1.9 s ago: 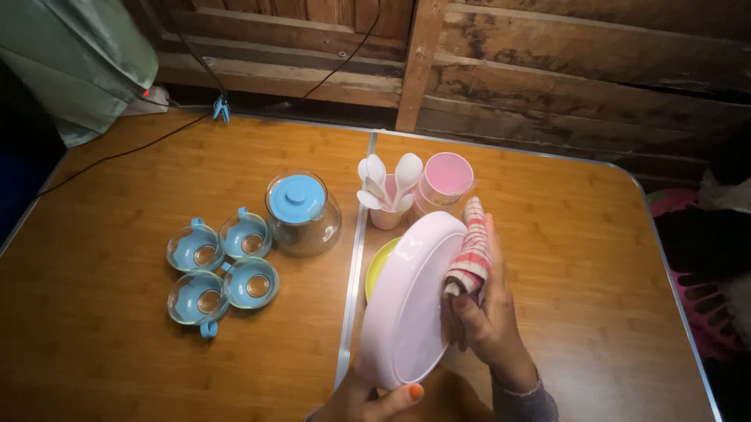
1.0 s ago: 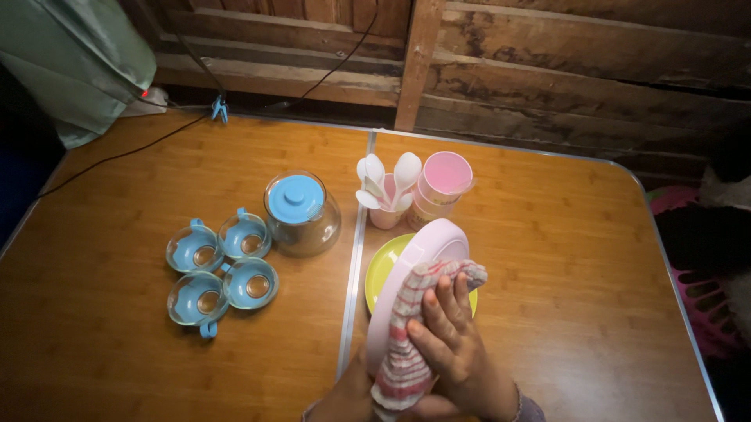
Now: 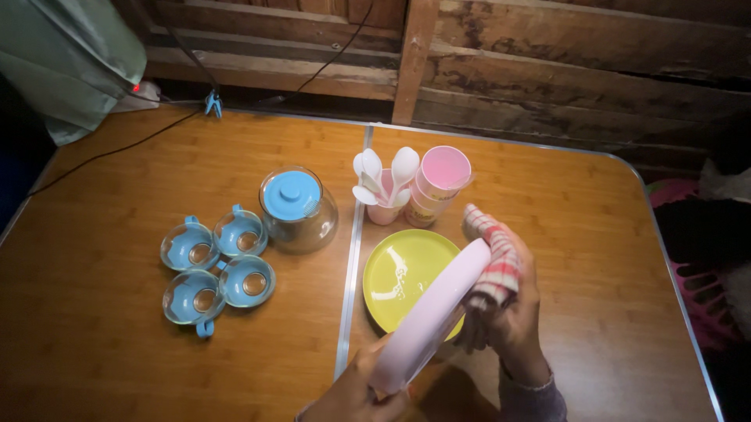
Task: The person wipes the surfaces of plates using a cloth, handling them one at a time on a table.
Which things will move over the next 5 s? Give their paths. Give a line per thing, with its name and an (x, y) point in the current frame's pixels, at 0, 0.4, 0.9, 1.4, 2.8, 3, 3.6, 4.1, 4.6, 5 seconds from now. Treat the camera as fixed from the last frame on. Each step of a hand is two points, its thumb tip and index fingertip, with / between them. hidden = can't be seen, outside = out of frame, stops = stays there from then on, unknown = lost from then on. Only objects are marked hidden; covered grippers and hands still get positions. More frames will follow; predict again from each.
pink plastic plate: (431, 316) (417, 308) (425, 300) (400, 280) (382, 255) (387, 246) (380, 242) (359, 249) (422, 295) (389, 311)
red and white checked cloth: (493, 270) (493, 279) (499, 277) (439, 286) (405, 295) (405, 287) (430, 241) (386, 289) (480, 284) (468, 366)
left hand: (406, 386)/(403, 325) (373, 403)/(394, 325) (391, 332)/(409, 305) (354, 312)/(383, 298) (325, 278)/(358, 257) (338, 262)/(367, 243) (325, 272)/(341, 241) (365, 345)/(317, 299) (392, 364)/(366, 334) (330, 344)/(347, 313)
right hand: (484, 305)/(500, 224) (496, 275)/(485, 239) (496, 272)/(499, 237) (398, 334)/(434, 256) (368, 355)/(384, 277) (371, 340)/(383, 270) (411, 262)/(441, 198) (351, 349)/(368, 271) (485, 318)/(476, 251) (483, 340)/(457, 317)

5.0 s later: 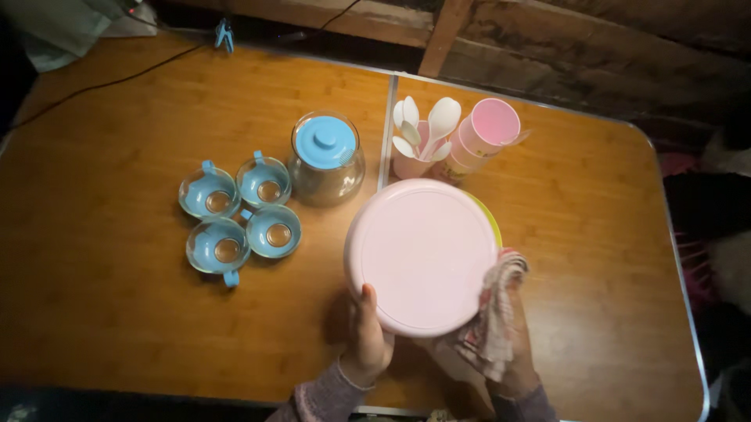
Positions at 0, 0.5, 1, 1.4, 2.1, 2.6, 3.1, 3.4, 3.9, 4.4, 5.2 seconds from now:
pink plastic plate: (422, 257) (422, 262) (366, 256) (378, 250) (370, 243) (365, 247) stops
yellow plastic plate: (488, 223) (488, 223) (488, 223) (465, 232) (481, 248) (476, 251) (476, 251) (476, 251) (476, 251) (485, 248) (506, 217)
red and white checked cloth: (494, 311) (496, 309) (451, 305) (469, 304) (504, 303) (519, 310) (574, 300) (579, 298) (570, 295) (566, 278) (494, 251)
left hand: (366, 285)/(377, 258) (376, 290)/(381, 263) (352, 324)/(341, 301) (362, 308)/(384, 285) (364, 298)/(383, 277) (360, 304)/(381, 276) (428, 261)/(429, 235) (446, 232)/(436, 221) (435, 227)/(439, 221) (455, 214)/(454, 206) (469, 212)/(470, 193)
right hand: (512, 287)/(483, 266) (506, 273)/(486, 271) (451, 293)/(455, 272) (459, 295)/(478, 274) (498, 294)/(518, 281) (522, 296)/(528, 279) (622, 283)/(593, 259) (623, 299)/(593, 274) (611, 288)/(585, 269) (613, 278)/(587, 262) (485, 278)/(471, 252)

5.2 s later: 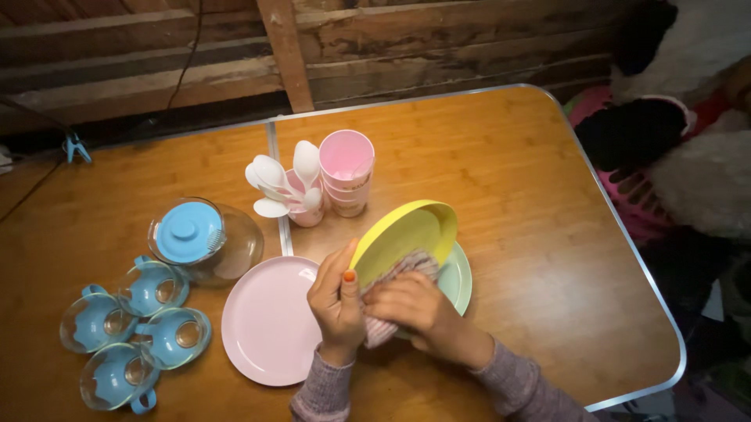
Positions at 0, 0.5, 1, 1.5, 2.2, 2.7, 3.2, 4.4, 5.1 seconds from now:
yellow plastic plate: (402, 249) (405, 273) (405, 269) (390, 268) (377, 279) (409, 287) (403, 289) (410, 293) (391, 283)
red and white checked cloth: (397, 293) (431, 246) (403, 302) (446, 293) (372, 311) (393, 271) (389, 276) (411, 244) (385, 311)
left hand: (350, 269)/(351, 244) (359, 283)/(356, 257) (335, 276)/(344, 252) (328, 280)/(328, 253) (294, 303)/(334, 269) (338, 303)/(358, 275) (331, 308)/(346, 275) (353, 309)/(364, 274) (317, 309)/(348, 283)
right hand: (401, 322)/(369, 307) (412, 264)/(433, 226) (410, 333)/(372, 324) (462, 313)/(427, 296) (370, 377)/(331, 337) (384, 299)/(364, 249) (373, 324)/(363, 254) (404, 281)/(401, 220) (390, 369)/(341, 334)

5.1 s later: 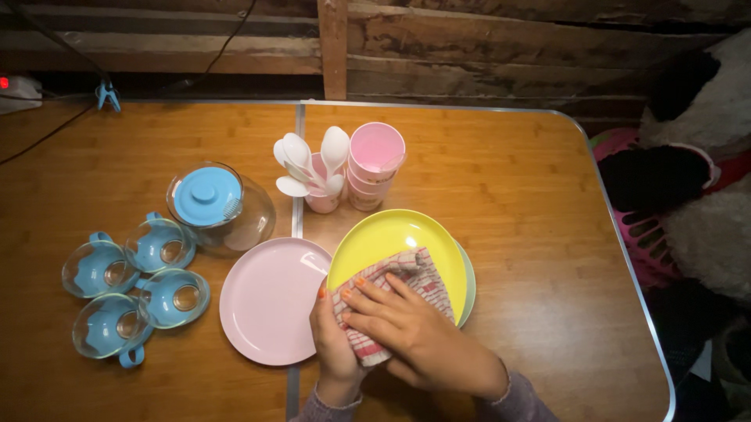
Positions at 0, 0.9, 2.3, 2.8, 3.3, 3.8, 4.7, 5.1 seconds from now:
yellow plastic plate: (397, 279) (401, 289) (396, 291) (381, 282) (373, 271) (404, 289) (409, 291) (415, 290)
red and white checked cloth: (391, 302) (419, 244) (417, 249) (412, 306) (437, 333) (380, 270) (388, 259) (453, 240)
left hand: (322, 291)/(355, 271) (338, 288)/(361, 259) (358, 305)/(366, 268) (341, 323)/(344, 280) (305, 288)/(327, 261) (328, 290)/(347, 266) (338, 288)/(360, 262) (349, 285)/(370, 264)
right hand: (386, 361)/(346, 317) (399, 269)/(413, 227) (415, 272)/(408, 233) (427, 310)/(399, 292) (446, 342)/(426, 308) (383, 306)/(378, 252) (391, 289)/(385, 246) (457, 261)/(459, 227)

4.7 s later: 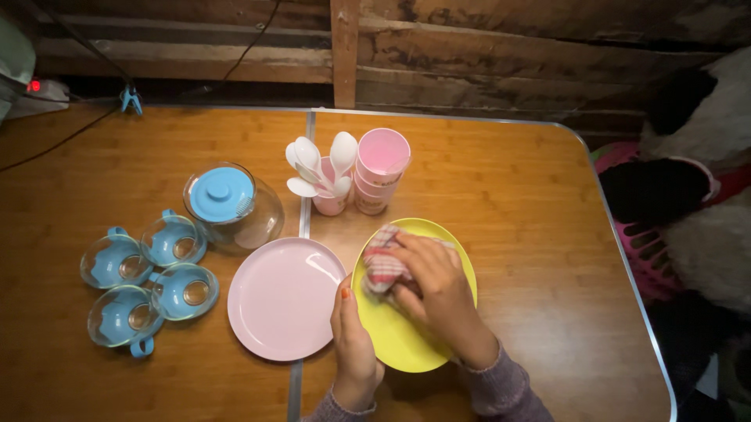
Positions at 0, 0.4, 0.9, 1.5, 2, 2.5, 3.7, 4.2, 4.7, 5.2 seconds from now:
yellow plastic plate: (413, 294) (419, 294) (419, 296) (414, 305) (408, 289) (396, 289) (417, 305) (417, 308) (405, 295) (403, 282)
red and white checked cloth: (393, 261) (456, 245) (393, 295) (424, 247) (467, 248) (396, 271) (389, 306) (417, 264) (408, 271) (391, 316)
left hand: (345, 290)/(366, 266) (355, 288)/(376, 268) (348, 297)/(366, 272) (355, 303)/(375, 279) (343, 291)/(365, 270) (339, 296)/(354, 271) (348, 310)/(370, 284) (355, 310)/(374, 287) (335, 305)/(358, 278) (329, 296)/(359, 273)
right hand: (395, 292)/(390, 249) (460, 265)/(462, 232) (401, 325)/(376, 274) (430, 274)/(424, 237) (462, 265)/(474, 232) (406, 293)/(399, 252) (405, 336)/(369, 293) (422, 284)/(423, 243) (421, 306)/(401, 250) (409, 351)/(370, 315)

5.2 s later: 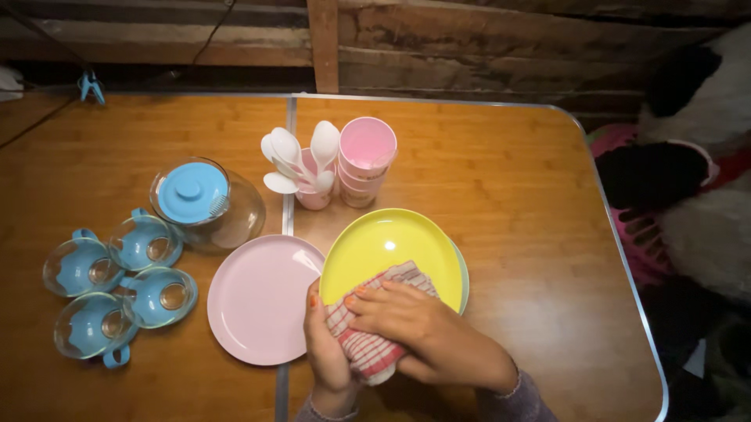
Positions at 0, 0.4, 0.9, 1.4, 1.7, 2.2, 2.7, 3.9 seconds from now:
yellow plastic plate: (391, 281) (409, 296) (406, 298) (397, 297) (396, 299) (404, 306) (395, 297) (401, 302)
red and white checked cloth: (378, 320) (386, 286) (408, 253) (378, 322) (375, 327) (408, 271) (384, 306) (409, 264)
left hand: (312, 297)/(344, 271) (335, 299)/(358, 272) (340, 301)/(363, 273) (319, 304)/(349, 277) (317, 304)/(354, 282) (338, 309)/(358, 280) (318, 305)/(344, 274) (331, 305)/(354, 275)
right hand: (397, 357)/(355, 321) (399, 312)/(376, 267) (415, 276)/(413, 231) (391, 357)/(356, 319) (399, 358)/(356, 327) (422, 290)/(415, 242) (407, 339)/(361, 293) (420, 302)/(404, 243)

